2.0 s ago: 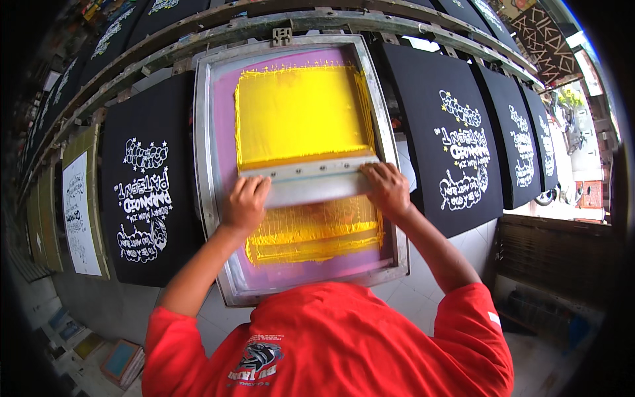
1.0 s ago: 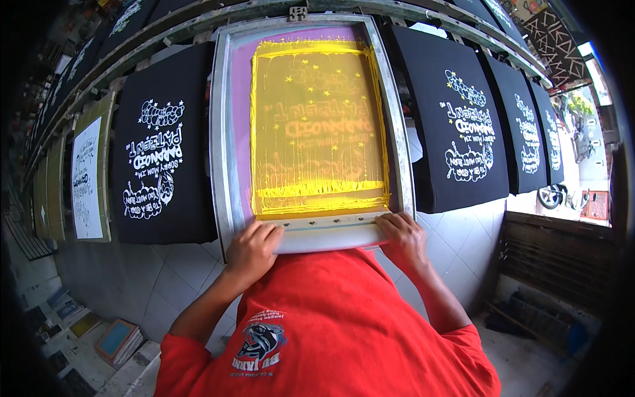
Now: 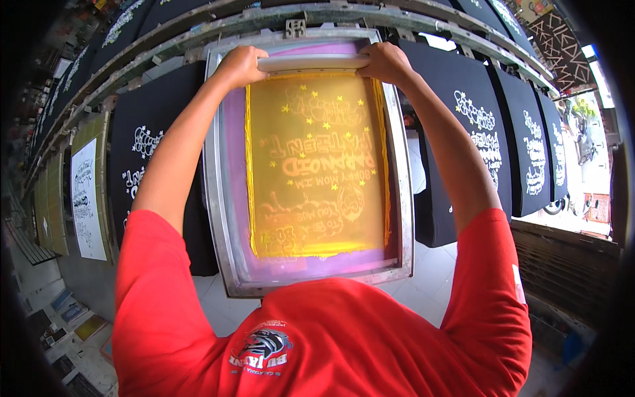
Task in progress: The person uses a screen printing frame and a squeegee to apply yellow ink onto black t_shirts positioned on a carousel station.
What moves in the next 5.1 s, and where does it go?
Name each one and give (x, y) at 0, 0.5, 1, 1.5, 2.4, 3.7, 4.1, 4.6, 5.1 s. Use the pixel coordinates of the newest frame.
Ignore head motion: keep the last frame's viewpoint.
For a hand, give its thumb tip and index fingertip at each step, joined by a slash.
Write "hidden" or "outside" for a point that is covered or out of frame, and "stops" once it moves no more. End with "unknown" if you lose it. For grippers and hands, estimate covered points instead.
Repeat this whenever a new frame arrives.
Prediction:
aluminium screen printing frame with yellow-inked mesh: (311, 159) (311, 159) (311, 159) (311, 160) (195, 183) (169, 174) (172, 174) (178, 173) (176, 178)
metal-handled squeegee: (313, 65) (327, 148) (329, 270) (326, 260) (210, 288) (176, 266) (179, 266) (181, 265) (178, 272)
left hand: (265, 79)/(264, 64) (259, 168)/(262, 145) (283, 283)/(287, 270) (230, 254)/(213, 244) (128, 266)/(136, 258) (118, 246)/(125, 251) (121, 243)/(129, 249) (122, 247)/(129, 244) (125, 256)/(128, 250)
right hand: (360, 75)/(363, 61) (392, 154)/(392, 142) (371, 276)/(377, 260) (409, 238)/(404, 233) (286, 275)/(293, 268) (237, 256)/(244, 256) (239, 255)/(245, 256) (246, 256)/(255, 245) (246, 271)/(246, 260)

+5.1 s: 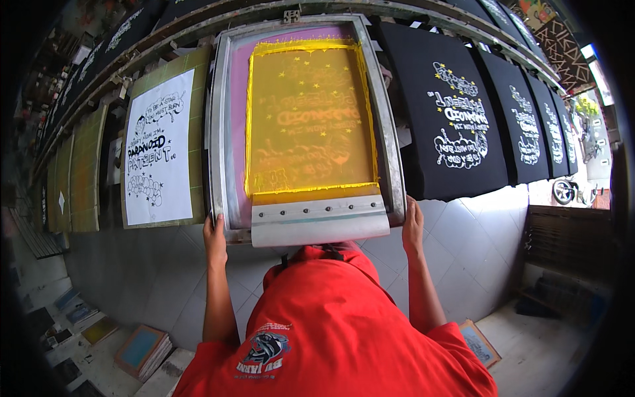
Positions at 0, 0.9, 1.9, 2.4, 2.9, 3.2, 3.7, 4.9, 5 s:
metal-handled squeegee: (319, 220) (316, 222) (315, 109) (305, 42) (315, 169) (313, 179) (312, 202) (318, 166) (318, 180)
left hand: (219, 214)/(218, 210) (269, 255)/(256, 224) (257, 126)/(258, 116) (263, 51)/(265, 41) (259, 187)/(265, 165) (260, 189)/(263, 173) (257, 215)/(266, 194) (255, 183)/(263, 160) (256, 198)/(265, 175)
right hand: (412, 202)/(402, 197) (375, 240)/(371, 217) (374, 112)/(374, 103) (349, 45)/(349, 36) (372, 168)/(370, 157) (372, 174)/(375, 170) (372, 199)/(367, 184) (381, 167)/(378, 153) (383, 186)/(378, 170)

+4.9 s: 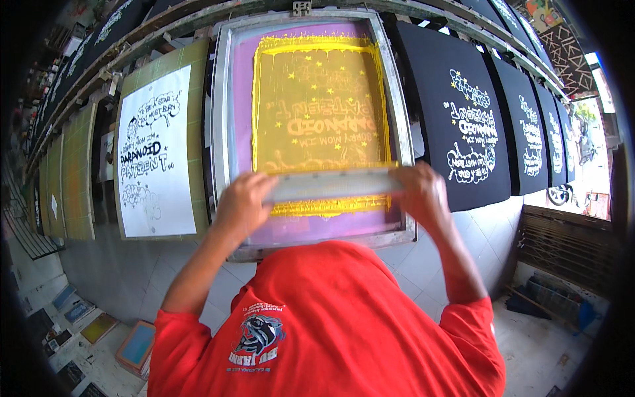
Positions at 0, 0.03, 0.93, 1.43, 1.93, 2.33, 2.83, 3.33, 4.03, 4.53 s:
aluminium screen printing frame with yellow-inked mesh: (314, 127) (314, 127) (314, 127) (314, 127) (314, 127) (314, 127) (314, 127) (311, 126) (229, 149) (108, 235)
metal-handled squeegee: (332, 185) (332, 198) (325, 209) (322, 91) (318, 45) (333, 173) (330, 214) (325, 212) (297, 238) (183, 283)
left hand: (265, 201)/(273, 177) (266, 216)/(275, 193) (265, 216)/(275, 201) (267, 95)/(277, 79) (274, 48)/(274, 37) (259, 192)/(272, 167) (294, 252)/(288, 229) (226, 206)/(222, 217) (174, 271)/(184, 278) (128, 333)/(137, 333)
right hand: (396, 187)/(394, 172) (397, 205)/(393, 189) (385, 210)/(381, 198) (374, 94)/(371, 78) (365, 49)/(368, 38) (398, 180)/(399, 164) (369, 242)/(382, 219) (408, 199)/(410, 198) (386, 204)/(383, 203) (176, 237)/(188, 235)

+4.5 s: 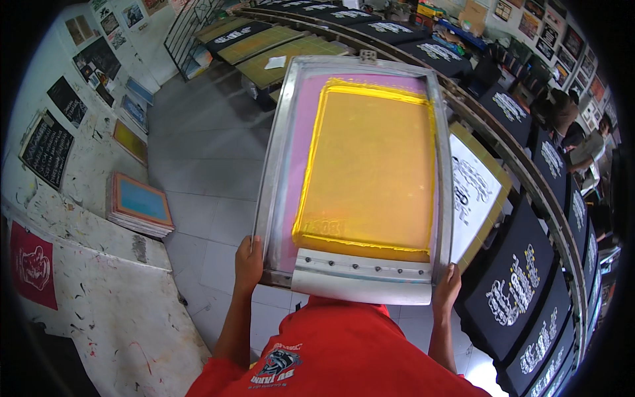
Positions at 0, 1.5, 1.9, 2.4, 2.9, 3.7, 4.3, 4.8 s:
aluminium screen printing frame with yellow-inked mesh: (362, 174) (232, 72) (245, 58) (258, 47) (261, 45) stops
metal-handled squeegee: (361, 277) (208, 96) (213, 78) (229, 62) (236, 61) (232, 56) stops
left hand: (256, 237)/(258, 247) (183, 90)/(184, 97) (202, 65)/(201, 71) (226, 47)/(226, 53) (234, 48)/(232, 53) (231, 44)/(236, 38) (233, 46)/(240, 41) (233, 45)/(240, 40)
right hand: (452, 266)/(447, 270) (255, 95)/(256, 102) (248, 87)/(248, 94) (252, 73)/(257, 80) (257, 71)/(262, 79) (252, 71)/(258, 78) (209, 88)/(210, 94) (207, 89)/(208, 95)

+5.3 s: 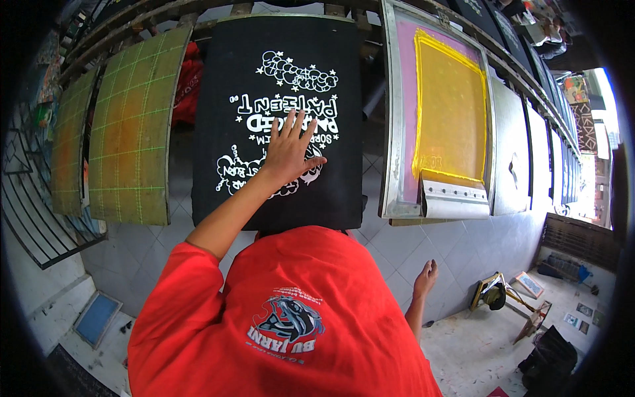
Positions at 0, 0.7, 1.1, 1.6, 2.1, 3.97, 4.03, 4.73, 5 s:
aluminium screen printing frame with yellow-inked mesh: (443, 111) (443, 111) (443, 111) (443, 111) (443, 111) (436, 123) (438, 126) (291, 149) (272, 147)
metal-handled squeegee: (454, 199) (454, 199) (454, 199) (454, 199) (454, 199) (441, 201) (443, 206) (310, 249) (291, 245)
left hand: (327, 160)/(313, 121) (264, 136)/(244, 108) (350, 161)/(349, 123) (290, 66)/(262, 45) (302, 188)/(304, 151) (371, 173)/(354, 176) (365, 180)/(349, 182) (197, 228)/(199, 228) (184, 222)/(187, 223)
right hand: (429, 263)/(434, 261) (420, 266)/(425, 264) (413, 250)/(417, 248) (405, 268)/(408, 267) (437, 269)/(435, 266) (491, 191)/(481, 192) (490, 197)/(480, 196) (404, 225)/(395, 226) (388, 224)/(381, 225)

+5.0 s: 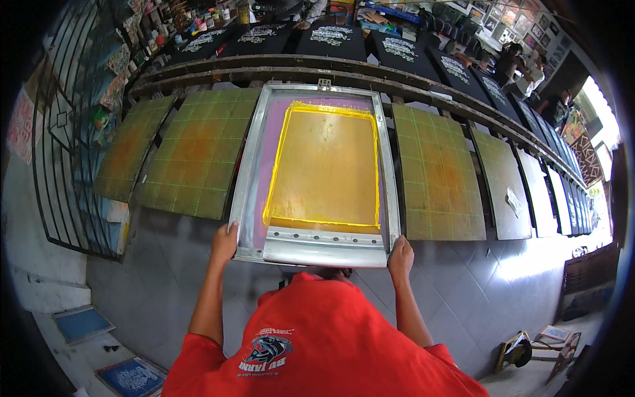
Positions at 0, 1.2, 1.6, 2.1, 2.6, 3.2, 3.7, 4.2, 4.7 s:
metal-handled squeegee: (324, 247) (320, 235) (322, 238) (315, 240) (317, 237) (319, 221) (319, 198) (335, 91) (336, 103)
left hand: (235, 222)/(233, 230) (239, 207)/(238, 214) (238, 208)/(236, 212) (236, 217)/(234, 215) (242, 216)/(242, 213) (243, 218)/(240, 213) (270, 199)/(277, 186) (301, 91)/(304, 82) (305, 97)/(309, 92)
right hand: (402, 236)/(397, 244) (392, 228)/(390, 232) (390, 227)/(389, 228) (386, 240)/(389, 232) (360, 261)/(364, 241) (372, 236)/(369, 221) (373, 210)/(369, 195) (368, 103)/(370, 96) (369, 113)/(371, 106)

